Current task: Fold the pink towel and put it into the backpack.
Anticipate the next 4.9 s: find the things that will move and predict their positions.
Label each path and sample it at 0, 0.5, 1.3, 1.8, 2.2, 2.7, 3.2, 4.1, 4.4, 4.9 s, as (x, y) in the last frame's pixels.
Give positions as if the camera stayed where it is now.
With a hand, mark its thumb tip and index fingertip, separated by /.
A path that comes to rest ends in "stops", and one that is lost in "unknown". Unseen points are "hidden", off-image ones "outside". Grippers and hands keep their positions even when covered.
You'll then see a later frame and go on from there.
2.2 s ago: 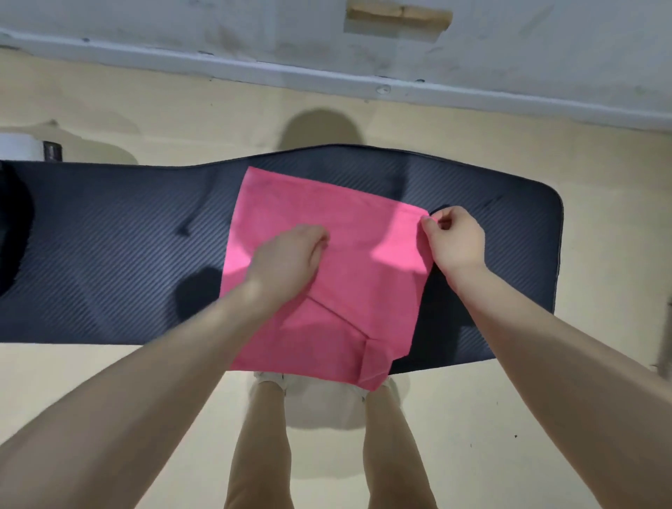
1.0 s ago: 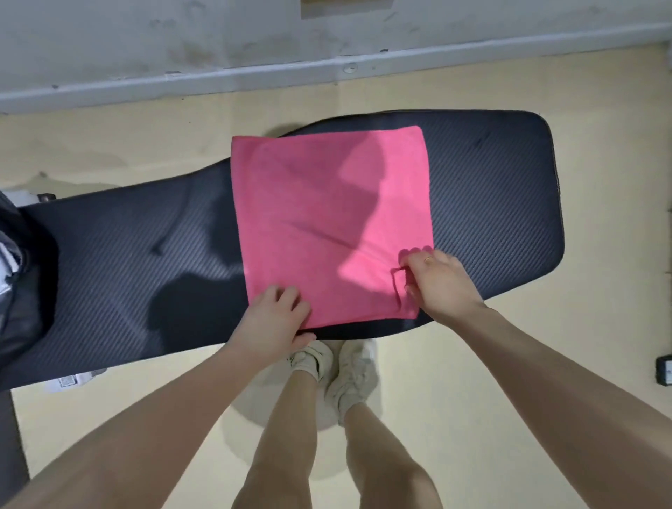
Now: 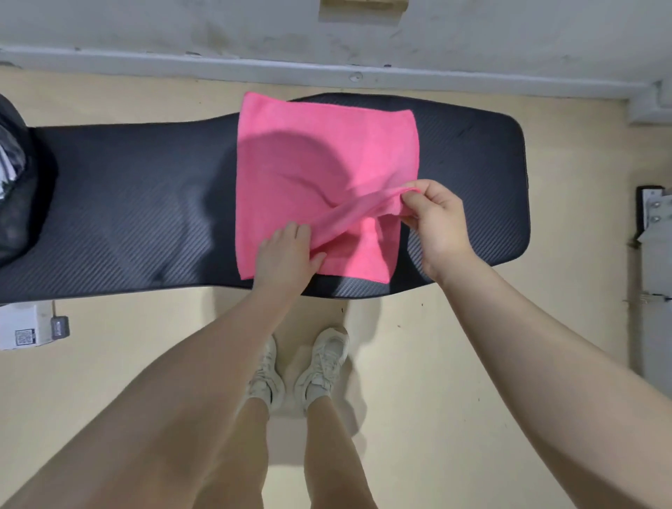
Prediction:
pink towel: (326, 184) (318, 191) (322, 207) (323, 207) (325, 208) (325, 210) (313, 200) (308, 182) (305, 189) (308, 190)
left hand: (316, 251)/(300, 237) (218, 271)/(227, 258) (246, 259)/(238, 270) (235, 241)/(227, 254) (227, 240)/(216, 242) (257, 117)/(254, 112) (235, 113)/(229, 115) (224, 115)/(221, 82) (287, 222)/(280, 183) (271, 229)/(253, 190)
right hand: (402, 201)/(398, 195) (387, 273)/(377, 268) (385, 276)/(395, 266) (396, 242)/(397, 246) (405, 224)/(423, 216) (403, 132)/(406, 131) (385, 134)/(390, 126) (373, 99)/(383, 86) (301, 225)/(307, 190) (392, 231)/(404, 217)

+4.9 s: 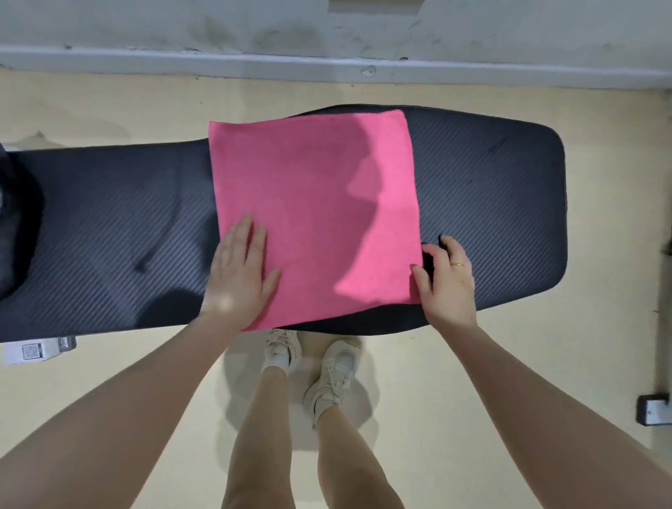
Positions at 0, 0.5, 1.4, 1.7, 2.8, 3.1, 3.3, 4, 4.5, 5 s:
pink towel: (318, 218) (325, 222) (328, 232) (320, 207) (315, 200) (314, 194) (312, 198) (284, 194) (282, 197) (314, 183)
left hand: (278, 263)/(257, 220) (249, 306)/(242, 317) (204, 296)/(207, 295) (215, 227)/(221, 220) (289, 219)/(271, 166) (310, 198)/(276, 151) (341, 208)/(336, 169) (310, 188)/(309, 176) (236, 198)/(205, 186) (309, 192)/(301, 164)
right hand: (413, 264)/(425, 245) (417, 281)/(428, 281) (444, 268)/(447, 271) (409, 207)/(410, 205) (361, 193)/(382, 160) (399, 191)/(416, 160) (395, 197)/(414, 184) (326, 215)/(321, 171) (308, 224)/(313, 161) (319, 213)/(321, 154)

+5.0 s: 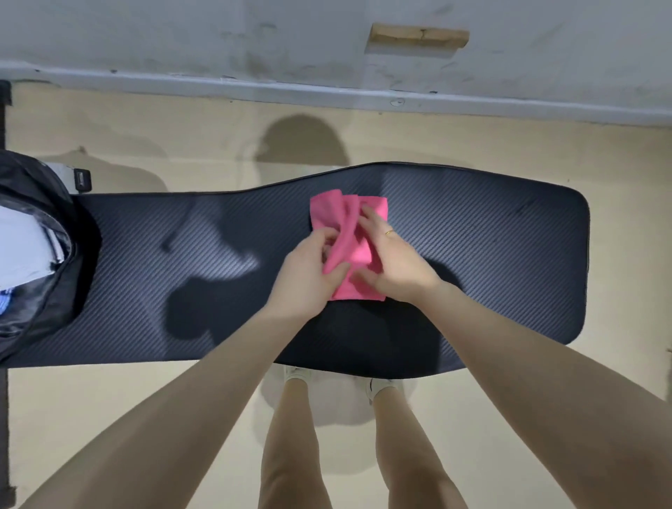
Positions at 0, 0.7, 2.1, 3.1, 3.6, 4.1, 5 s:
pink towel: (350, 245) (355, 241) outside outside outside outside outside
black backpack: (37, 252) (37, 252) outside outside outside outside outside
left hand: (347, 258)/(340, 229) (365, 312)/(360, 268) outside outside outside outside unknown
right hand: (352, 270)/(356, 212) (396, 264)/(361, 230) outside outside outside outside unknown

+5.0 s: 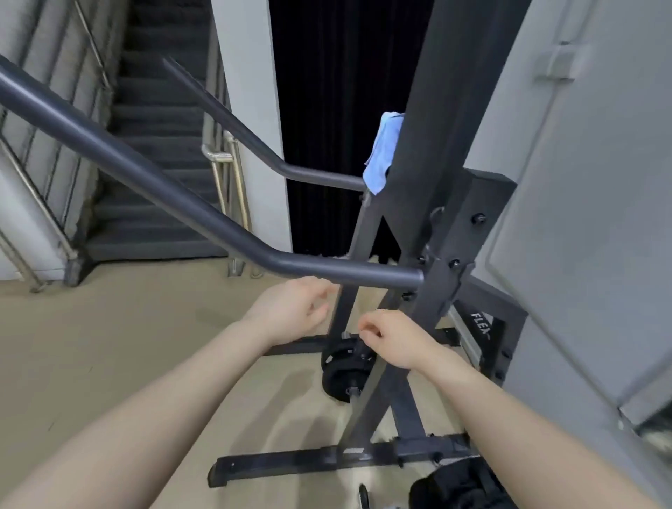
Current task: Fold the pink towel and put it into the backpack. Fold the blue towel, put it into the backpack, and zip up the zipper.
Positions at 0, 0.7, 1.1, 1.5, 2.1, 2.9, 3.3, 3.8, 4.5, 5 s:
blue towel: (383, 152) (383, 152) (383, 152) (383, 152) (383, 152) (383, 152) (383, 152) (388, 152) (341, 192) (238, 236)
left hand: (329, 298)/(338, 281) (22, 381)/(28, 372) outside outside (135, 185)/(142, 187) (289, 166)/(299, 165) (334, 174)/(335, 172) (342, 177)/(342, 172) (327, 157)/(334, 154) (244, 208)/(241, 204)
right hand: (364, 328)/(359, 332) (97, 376)/(105, 380) (1, 346)/(6, 352) (17, 297)/(25, 304) (158, 212)/(164, 218) (289, 188)/(295, 194) (346, 153)/(348, 158) (383, 128)/(394, 126) (332, 178)/(329, 177) (243, 206)/(243, 203)

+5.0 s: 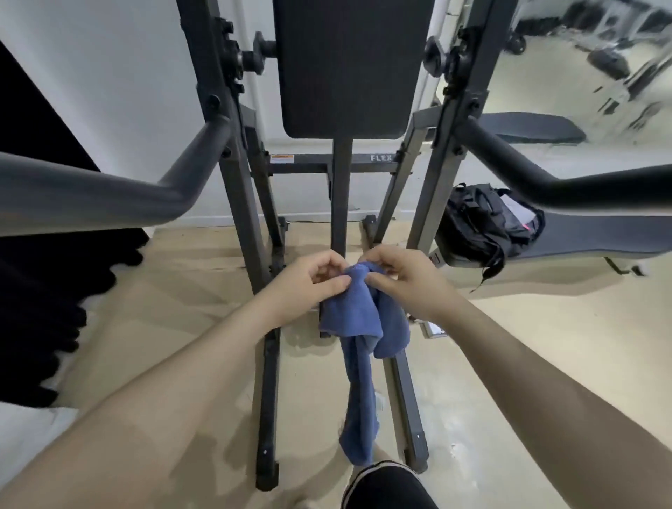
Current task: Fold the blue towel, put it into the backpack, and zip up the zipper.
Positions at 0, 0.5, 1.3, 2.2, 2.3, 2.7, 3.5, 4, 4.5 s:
blue towel: (361, 325) (507, 414) outside outside outside outside (637, 214) (608, 225) (609, 232)
left hand: (349, 280)/(355, 278) (536, 426)/(521, 417) outside outside outside outside (623, 185)/(616, 191) (585, 201)/(576, 200) (608, 252)/(593, 250)
right hand: (361, 274)/(355, 271) (644, 426)/(647, 424) outside outside outside outside outside (622, 197)/(615, 195) (570, 212)/(562, 213)

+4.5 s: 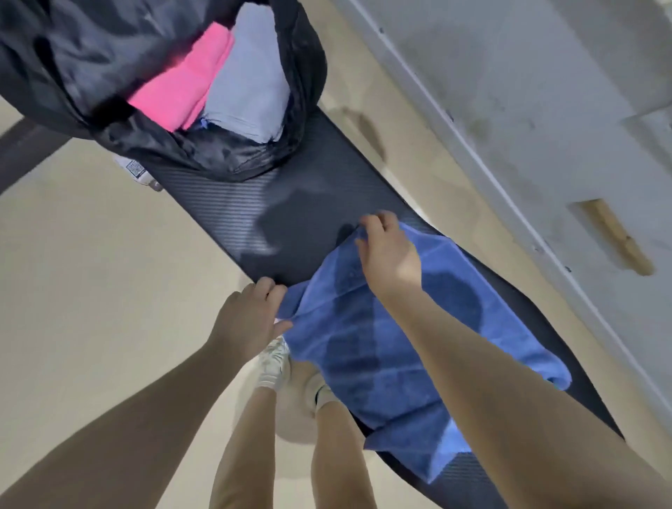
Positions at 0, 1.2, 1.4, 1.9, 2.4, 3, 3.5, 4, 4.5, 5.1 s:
blue towel: (394, 352) (370, 286) (370, 286) (365, 273) (397, 307) (408, 337) (408, 337) (404, 328) (382, 290) (414, 331)
left hand: (280, 348)/(269, 315) (300, 282)/(311, 276) (380, 335)/(377, 331) (396, 427)/(395, 416) outside (378, 402)/(378, 390) (249, 245)/(247, 222) (262, 222)/(254, 221) (208, 142)/(197, 154) (361, 297)/(341, 302)
right hand: (363, 233)/(366, 220) (466, 323)/(466, 308) (533, 395)/(527, 379) (509, 412)/(517, 412) (624, 457)/(644, 442) (505, 391)/(488, 370) (341, 214)/(327, 198) (334, 186)/(331, 177) (352, 80)/(352, 80) (472, 223)/(506, 194)

